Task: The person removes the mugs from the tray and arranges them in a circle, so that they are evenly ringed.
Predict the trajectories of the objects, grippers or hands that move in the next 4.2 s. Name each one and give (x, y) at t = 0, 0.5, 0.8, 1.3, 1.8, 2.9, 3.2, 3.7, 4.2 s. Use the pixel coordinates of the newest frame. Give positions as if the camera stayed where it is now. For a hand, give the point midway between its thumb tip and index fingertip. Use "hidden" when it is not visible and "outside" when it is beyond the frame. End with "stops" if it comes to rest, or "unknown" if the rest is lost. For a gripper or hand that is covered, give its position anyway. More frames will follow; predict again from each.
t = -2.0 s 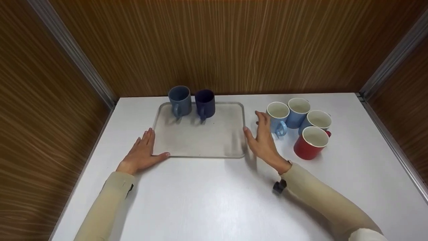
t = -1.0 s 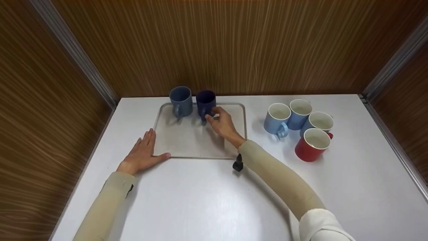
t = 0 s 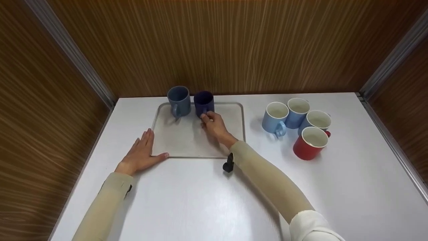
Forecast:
dark navy mug: (204, 104) (205, 106) (208, 107) (217, 112) (234, 123) (265, 135) (266, 135) (267, 134) (270, 133)
right hand: (207, 117) (209, 118) (214, 119) (227, 125) (247, 136) (279, 147) (280, 146) (286, 138) (292, 135)

